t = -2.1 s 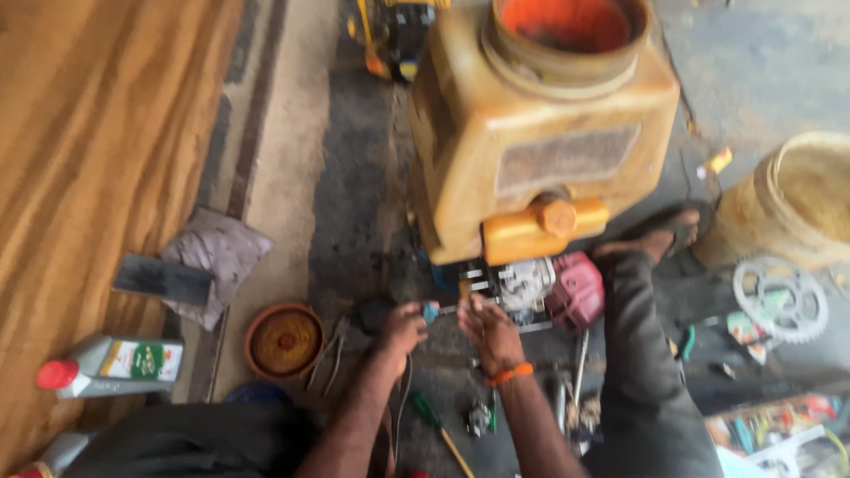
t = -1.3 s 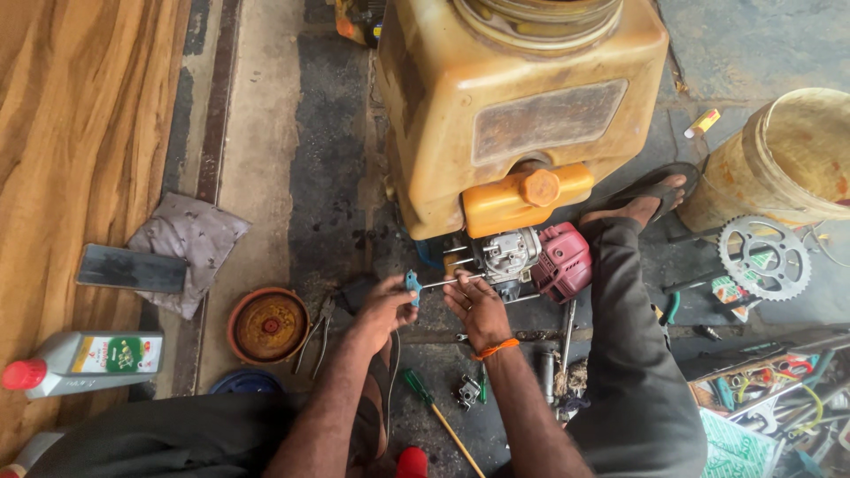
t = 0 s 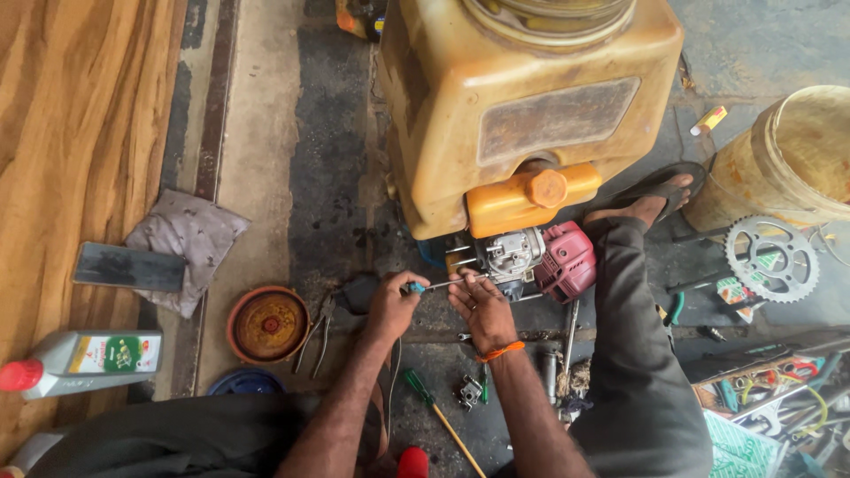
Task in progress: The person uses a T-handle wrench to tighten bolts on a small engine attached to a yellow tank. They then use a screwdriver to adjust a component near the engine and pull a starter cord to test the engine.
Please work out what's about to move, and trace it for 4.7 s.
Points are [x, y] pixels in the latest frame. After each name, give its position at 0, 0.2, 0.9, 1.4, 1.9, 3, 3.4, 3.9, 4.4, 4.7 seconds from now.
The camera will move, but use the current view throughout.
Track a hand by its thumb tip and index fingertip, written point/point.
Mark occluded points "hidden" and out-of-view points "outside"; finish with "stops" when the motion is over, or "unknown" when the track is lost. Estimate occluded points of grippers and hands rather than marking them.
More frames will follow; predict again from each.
blue T-handle wrench: [425, 287] [425, 288] [426, 291] [424, 292] [425, 288] [429, 284] [405, 285] [392, 261] [395, 204] [388, 168]
left hand: [416, 292]/[422, 278] [405, 281]/[418, 299] [411, 279]/[420, 308] [430, 291]/[412, 288] [429, 298]/[413, 287] [429, 288]/[428, 296] [391, 266]/[400, 274] [377, 247]/[389, 254] [378, 198]/[395, 197] [368, 174]/[384, 169]
right hand: [471, 278]/[463, 272] [473, 279]/[463, 272] [476, 276]/[466, 274] [479, 275]/[465, 275] [478, 275]/[464, 276] [482, 276]/[470, 275] [452, 315]/[446, 309] [488, 351]/[492, 327] [576, 329]/[587, 313] [673, 313]/[692, 296]

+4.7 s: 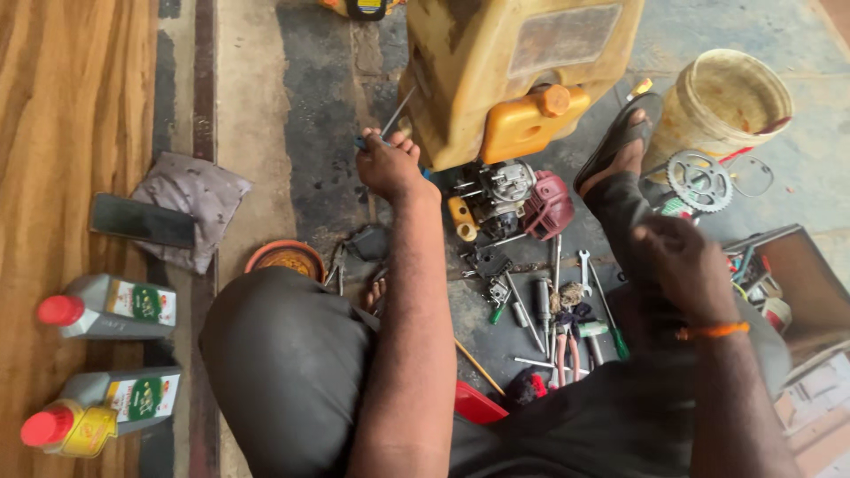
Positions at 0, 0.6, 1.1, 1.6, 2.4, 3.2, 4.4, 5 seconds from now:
blue T-handle wrench: [385, 129] [384, 128] [326, 161] [315, 179] [300, 95] [387, 209] [407, 292] [392, 301]
green-handled screwdriver with yellow shaft: [469, 356] [469, 356] [469, 325] [470, 300] [480, 304] stops
left hand: [368, 134]/[381, 130] [361, 133]/[376, 129] [307, 162]/[322, 158] [303, 181]/[316, 177] [278, 100]/[292, 90] [367, 204]/[383, 207] [398, 280]/[402, 286] [381, 295]/[390, 303]
right hand: [637, 234]/[648, 223] [525, 341]/[538, 338] [463, 344]/[474, 345] [460, 336]/[472, 325] [455, 337]/[441, 327] [445, 342]/[464, 341] [436, 366]/[453, 363] [493, 242]/[508, 244]

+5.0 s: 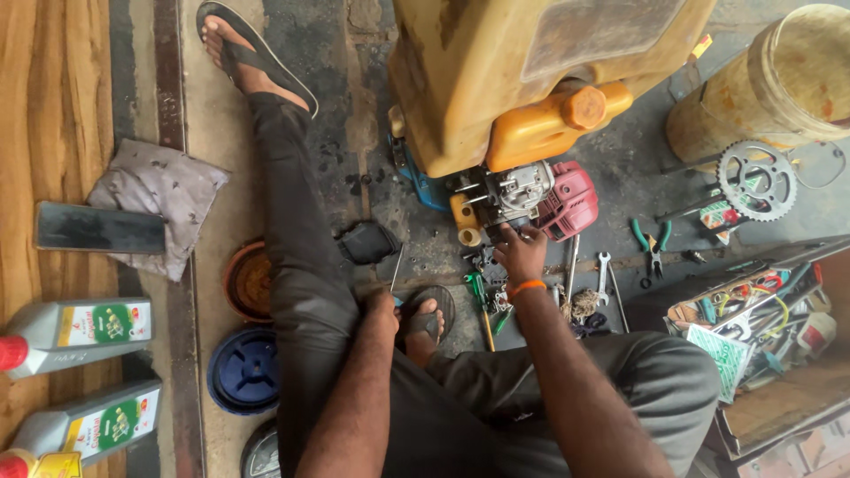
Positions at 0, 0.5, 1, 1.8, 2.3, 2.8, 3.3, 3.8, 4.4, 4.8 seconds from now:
blue T-handle wrench: [393, 284] [396, 264] [391, 265] [395, 263] [395, 264] [398, 264] [394, 276] stops
black plastic air filter housing: [493, 271] [493, 271] [493, 271] [493, 271] [493, 271] [493, 271] [510, 297] [480, 320] [471, 321] [449, 286]
left hand: [383, 275]/[392, 282] [394, 255]/[386, 269] [399, 257]/[395, 275] [405, 255]/[399, 264] [414, 260]/[405, 266] [414, 264]/[410, 272] [430, 270]/[424, 279] [453, 273]/[456, 281] [436, 279]/[456, 288] [414, 251]/[432, 264]
right hand: [502, 231]/[518, 231] [490, 232]/[501, 225] [481, 276]/[499, 271] [538, 241]/[526, 241] [529, 256]/[523, 256] [513, 272]/[539, 254] [517, 312]/[508, 294] [491, 305]/[495, 299] [468, 288]/[461, 271] [468, 282]/[464, 275]

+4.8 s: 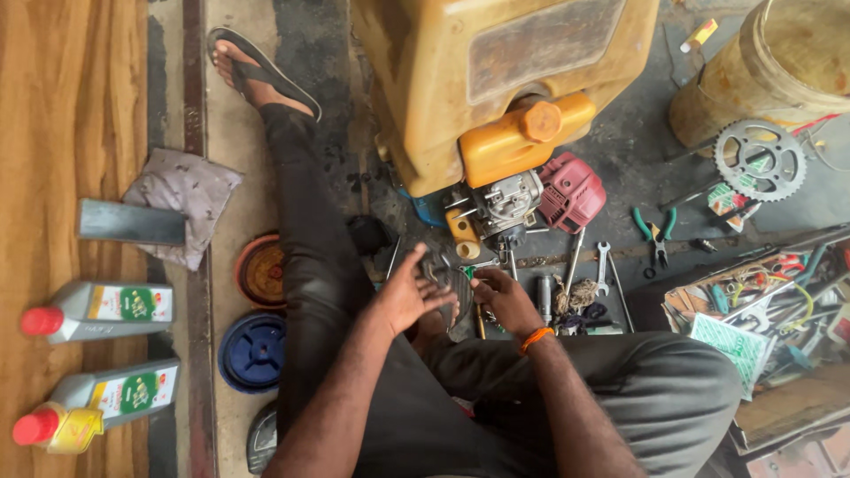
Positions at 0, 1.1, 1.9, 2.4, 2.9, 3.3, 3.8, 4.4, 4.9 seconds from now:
black plastic air filter housing: [437, 272] [442, 227] [450, 217] [451, 215] [446, 214] [464, 206] [465, 208] [467, 205] [461, 215]
left hand: [418, 248]/[439, 261] [415, 214]/[438, 222] [431, 213]/[436, 211] [443, 208]/[444, 210] [446, 209]/[433, 211] [478, 200]/[467, 198] [478, 209]/[467, 203] [480, 207]/[471, 202] [451, 218]/[434, 208]
right hand: [473, 278]/[471, 273] [462, 291]/[470, 283] [459, 284]/[468, 277] [462, 285]/[470, 278] [470, 284]/[478, 277] [467, 284]/[474, 274] [463, 283]/[472, 274] [464, 286]/[473, 278] [504, 247]/[505, 241]

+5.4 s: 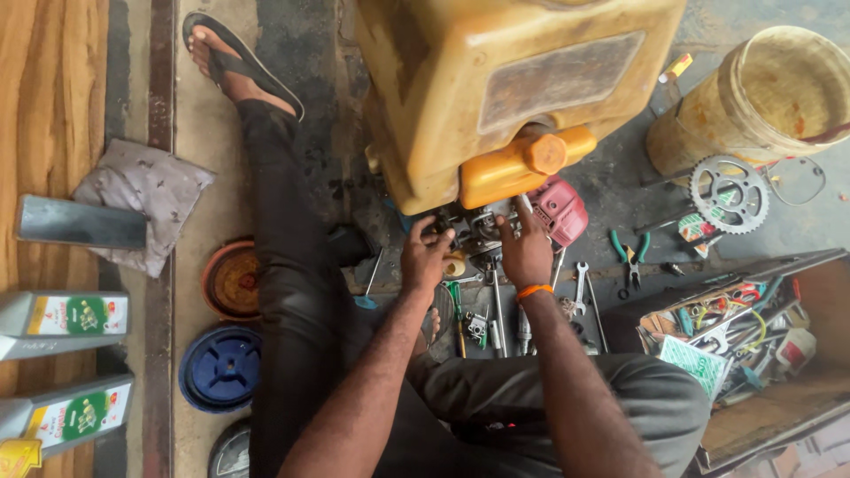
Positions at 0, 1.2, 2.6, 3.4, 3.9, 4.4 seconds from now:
black plastic air filter housing: [448, 224] [464, 220] [459, 218] [494, 232] [491, 241] [478, 254]
left hand: [453, 233]/[436, 219] [486, 230]/[475, 216] [471, 234]/[462, 215] [483, 239]/[473, 222] [476, 240]/[473, 232] [462, 249]/[458, 245]
right hand: [503, 220]/[523, 195] [495, 223]/[524, 196] [491, 246]/[521, 206] [598, 377]/[618, 353] [606, 378]/[628, 366] [593, 385]/[618, 378]

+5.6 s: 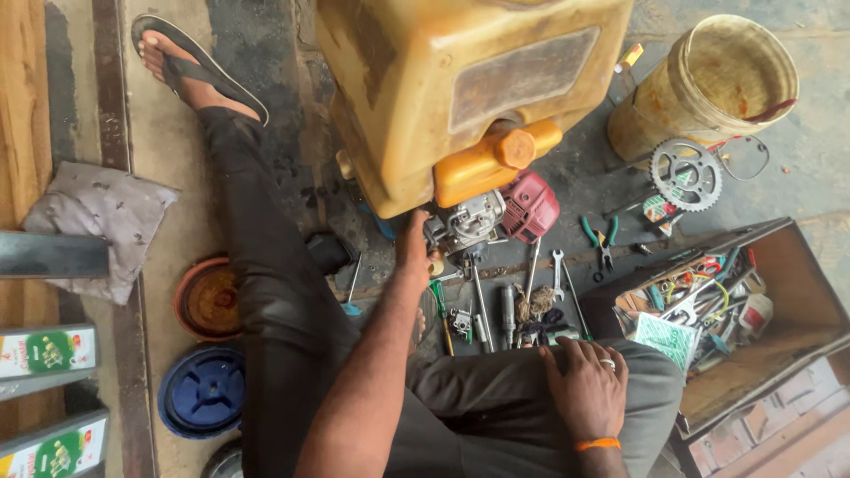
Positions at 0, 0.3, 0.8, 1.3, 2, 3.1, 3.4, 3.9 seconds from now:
black plastic air filter housing: [433, 231] [431, 226] [431, 232] [397, 243] [383, 285] [369, 295] stops
small metal carburetor: [460, 321] [460, 321] [460, 321] [460, 321] [460, 321] [461, 326] [432, 313] [395, 301]
left hand: [423, 211]/[430, 220] [418, 204]/[419, 209] [420, 204]/[421, 212] [389, 211]/[407, 221] [383, 267]/[385, 271] [373, 268]/[359, 272] [426, 279]/[427, 285] [390, 277]/[397, 277]
right hand: [545, 350]/[563, 339] [541, 348]/[560, 337] [544, 349]/[564, 339] [547, 349]/[566, 339] [544, 343]/[564, 330] [460, 330]/[469, 309] [434, 314]/[445, 306] [457, 240]/[449, 243]

